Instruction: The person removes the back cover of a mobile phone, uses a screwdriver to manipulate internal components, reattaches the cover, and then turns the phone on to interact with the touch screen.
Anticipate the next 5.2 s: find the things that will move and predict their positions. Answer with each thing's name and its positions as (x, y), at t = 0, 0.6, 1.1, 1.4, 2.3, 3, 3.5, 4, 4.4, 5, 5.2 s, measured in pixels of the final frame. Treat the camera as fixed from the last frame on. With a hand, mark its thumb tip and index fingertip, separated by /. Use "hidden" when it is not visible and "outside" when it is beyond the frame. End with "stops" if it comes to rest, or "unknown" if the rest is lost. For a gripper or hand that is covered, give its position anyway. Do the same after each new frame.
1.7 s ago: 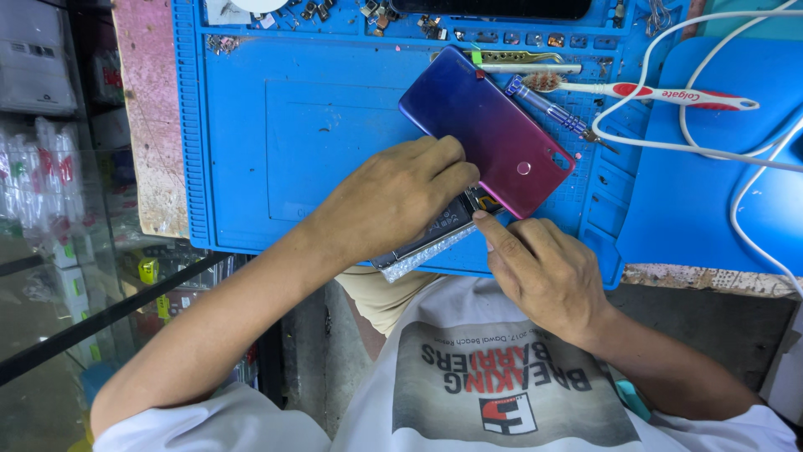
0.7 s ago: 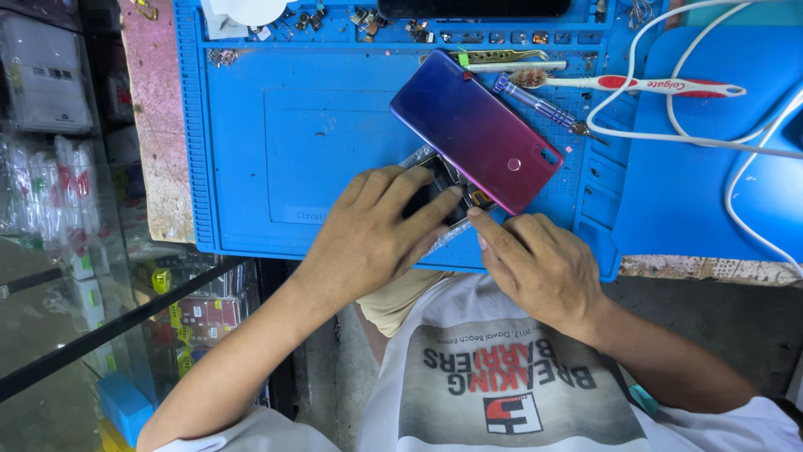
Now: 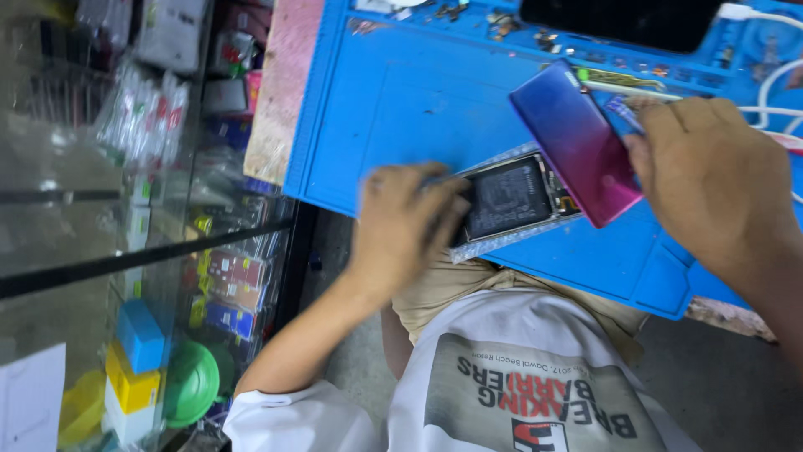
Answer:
blue precision screwdriver: (631, 117) (727, 235) (665, 352) (634, 348) (605, 186) (591, 182) (566, 173) (590, 176) (583, 177) (605, 174) (593, 179)
opened phone with exposed battery: (502, 201) (479, 209) (479, 209) (479, 209) (505, 205) (510, 199) (501, 201) stops
left hand: (457, 212)/(456, 181) (339, 138)/(329, 137) (532, 304)/(531, 300) (529, 293)/(535, 296) (517, 215)/(546, 185) (512, 222)/(541, 187) (385, 158)/(382, 130) (324, 125)/(323, 121) (343, 134)/(336, 128) (425, 187)/(417, 183) (431, 189)/(422, 181)
right hand: (632, 142)/(639, 113) (688, 240)/(719, 217) (652, 357)/(733, 351) (627, 352)/(693, 356) (581, 208)/(621, 169) (568, 204)/(593, 168) (571, 195)/(580, 164) (581, 198)/(602, 170) (576, 201)/(585, 170) (587, 199)/(603, 151) (576, 204)/(601, 162)

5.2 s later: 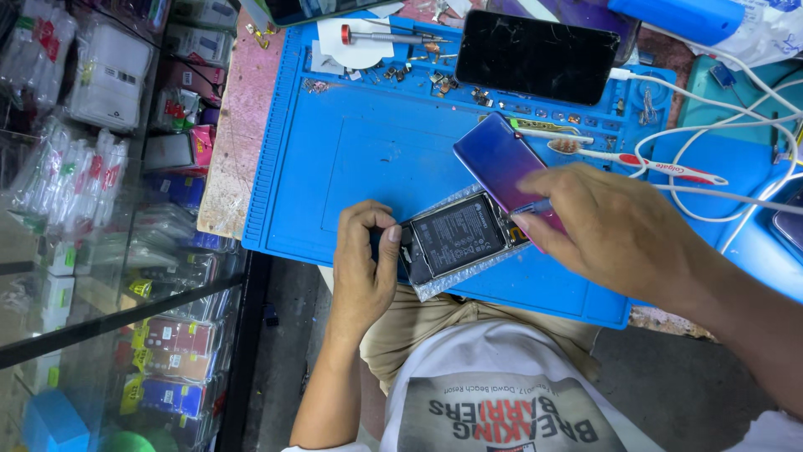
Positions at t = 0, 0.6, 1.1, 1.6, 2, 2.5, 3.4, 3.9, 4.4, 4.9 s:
blue precision screwdriver: (537, 206) (557, 200) (523, 216) (550, 236) (533, 231) (526, 235) (499, 235) (497, 230) (516, 240) (500, 250)
opened phone with exposed battery: (454, 237) (454, 237) (454, 237) (454, 237) (449, 221) (446, 220) (460, 218) (467, 211) (447, 231) (444, 236)
left hand: (396, 227)/(387, 220) (407, 225)/(402, 221) (419, 204)/(427, 207) (469, 246)/(470, 236) (470, 264)/(490, 234) (471, 263)/(488, 235) (481, 228)/(462, 193) (488, 224)/(463, 176) (440, 281)/(413, 214) (438, 279)/(405, 209)
right hand: (526, 229)/(541, 191) (535, 218)/(559, 194) (509, 227)/(555, 213) (540, 248)/(575, 225) (515, 249)/(528, 219) (510, 253)/(525, 225) (517, 258)/(491, 214) (505, 249)/(502, 218) (529, 263)/(527, 235) (557, 286)/(505, 254)

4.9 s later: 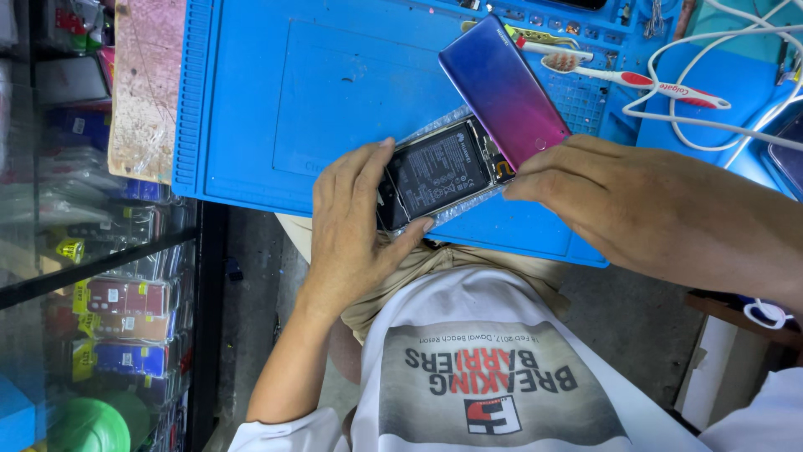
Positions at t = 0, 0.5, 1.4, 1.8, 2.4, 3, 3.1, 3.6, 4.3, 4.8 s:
blue precision screwdriver: (506, 187) (536, 179) (685, 115) (685, 127) (688, 143) (592, 188) (584, 188) (565, 179) (510, 171) (536, 176)
blue-magenta phone back cover: (504, 95) (504, 95) (534, 100) (517, 103) (516, 83) stops
opened phone with exposed battery: (435, 172) (436, 173) (440, 176) (440, 176) (471, 170) (457, 184) (455, 183) (455, 184) (469, 158) (454, 184)
left hand: (427, 224)/(385, 140) (428, 225)/(372, 133) (471, 105)/(552, 46) (460, 119)/(474, 47) (475, 150)/(498, 120) (486, 151)/(495, 134) (486, 151)/(494, 137) (481, 153)/(491, 140) (476, 181)/(499, 124) (482, 151)/(487, 137)
right hand: (572, 228)/(513, 192) (540, 207)/(536, 157) (693, 130)/(717, 100) (692, 145)/(725, 131) (692, 167)/(736, 153) (595, 198)/(630, 156) (573, 198)/(612, 159) (561, 189)/(583, 142) (555, 219)/(536, 174) (541, 201)/(535, 149)

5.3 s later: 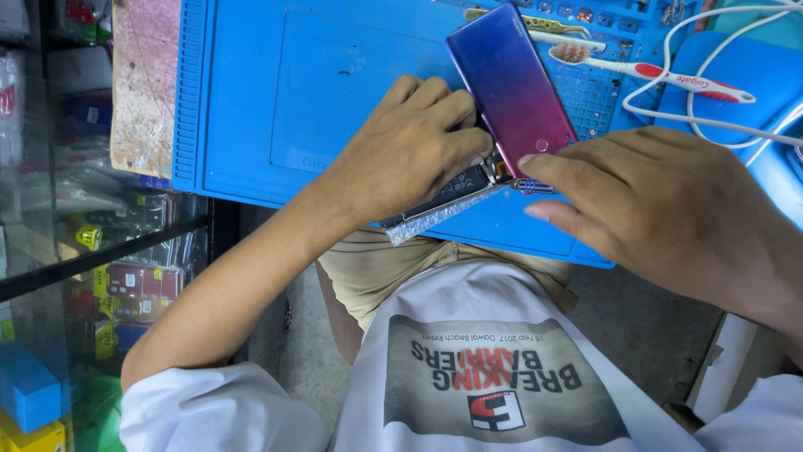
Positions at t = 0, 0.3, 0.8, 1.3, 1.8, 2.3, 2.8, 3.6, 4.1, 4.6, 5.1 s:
blue precision screwdriver: (533, 187) (515, 183) (514, 187) (514, 184) (519, 180) (521, 183) (523, 183) (508, 188) (512, 191) (511, 189) (509, 184)
opened phone with exposed battery: (449, 190) (458, 175) (457, 173) (460, 167) (456, 157) (447, 147) (454, 153) (424, 160) stops
left hand: (477, 159)/(482, 145) (466, 178)/(465, 163) (463, 174)/(462, 159) (467, 173)/(471, 149) (462, 195)/(483, 160) (460, 192)/(480, 152) (485, 194)/(489, 136) (478, 211)/(478, 156) (484, 199)/(483, 147) (493, 159)/(485, 156) (487, 149)/(494, 131)
right hand: (544, 219)/(536, 165) (555, 215)/(539, 181) (554, 218)/(531, 182) (554, 218)/(531, 185) (566, 220)/(544, 184) (560, 227)/(543, 197) (539, 208)/(556, 185) (551, 222)/(532, 182) (555, 227)/(539, 191) (539, 234)/(532, 194) (529, 220)/(528, 180)

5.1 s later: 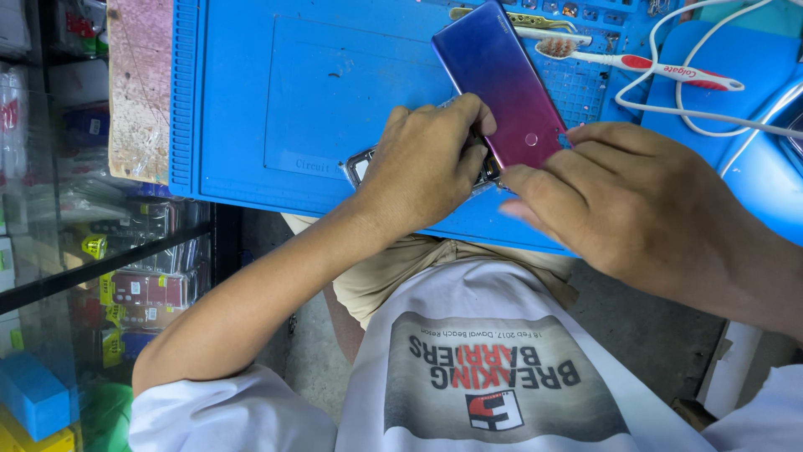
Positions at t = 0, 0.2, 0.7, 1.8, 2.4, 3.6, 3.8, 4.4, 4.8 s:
blue precision screwdriver: (501, 183) (505, 182) (531, 85) outside stops
small silvery strip: hidden hidden hidden hidden (490, 176) (484, 152) (485, 153) (499, 256) (503, 277)
left hand: (478, 148)/(484, 129) (476, 144)/(486, 120) (363, 75)/(368, 54) (441, 153)/(446, 122) (464, 217)/(446, 177) (453, 203)/(435, 154) (455, 204)/(437, 156) (482, 264)/(480, 237) (486, 275)/(480, 261)
right hand: (522, 219)/(519, 179) (544, 217)/(522, 187) (532, 96)/(540, 67) (502, 180)/(504, 150) (524, 208)/(508, 194) (508, 172)/(492, 167) (510, 174)/(495, 167) (508, 271)/(516, 264) (511, 285)/(524, 274)

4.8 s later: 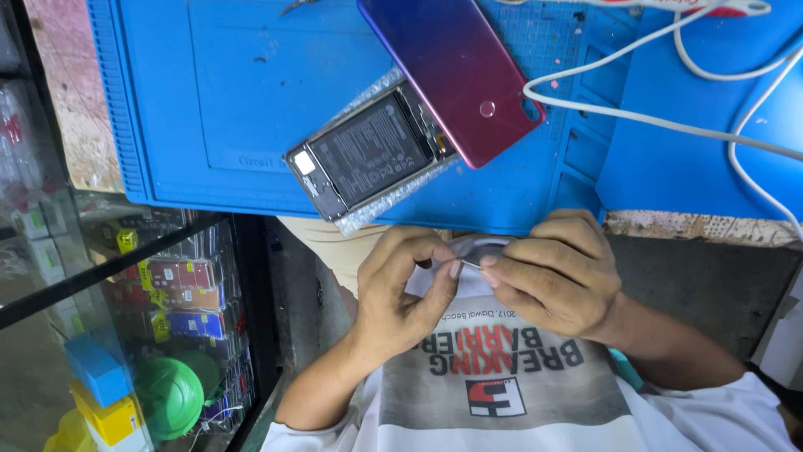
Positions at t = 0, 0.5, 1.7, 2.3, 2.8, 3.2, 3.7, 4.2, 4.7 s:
opened phone with exposed battery: (368, 153) (368, 153) (368, 153) (368, 153) (368, 153) (368, 153) (394, 157) (391, 154) (393, 148)
small silvery strip: (472, 265) (447, 140) (478, 200) (475, 204) (473, 205) (468, 195) (466, 144) (458, 149) (457, 145)
left hand: (457, 263)/(447, 250) (436, 240)/(421, 234) (445, 194)/(470, 199) (447, 193)/(464, 199) (449, 194)/(456, 199) (440, 188)/(441, 167) (425, 183)/(410, 142) (434, 184)/(422, 141) (442, 178)/(436, 137)
right hand: (483, 272)/(491, 262) (470, 160)/(454, 154) (492, 206)/(501, 201) (484, 215)/(499, 206) (485, 220)/(498, 205) (489, 209)/(486, 204) (489, 164)/(482, 161) (476, 169)/(478, 173) (469, 168)/(476, 172)

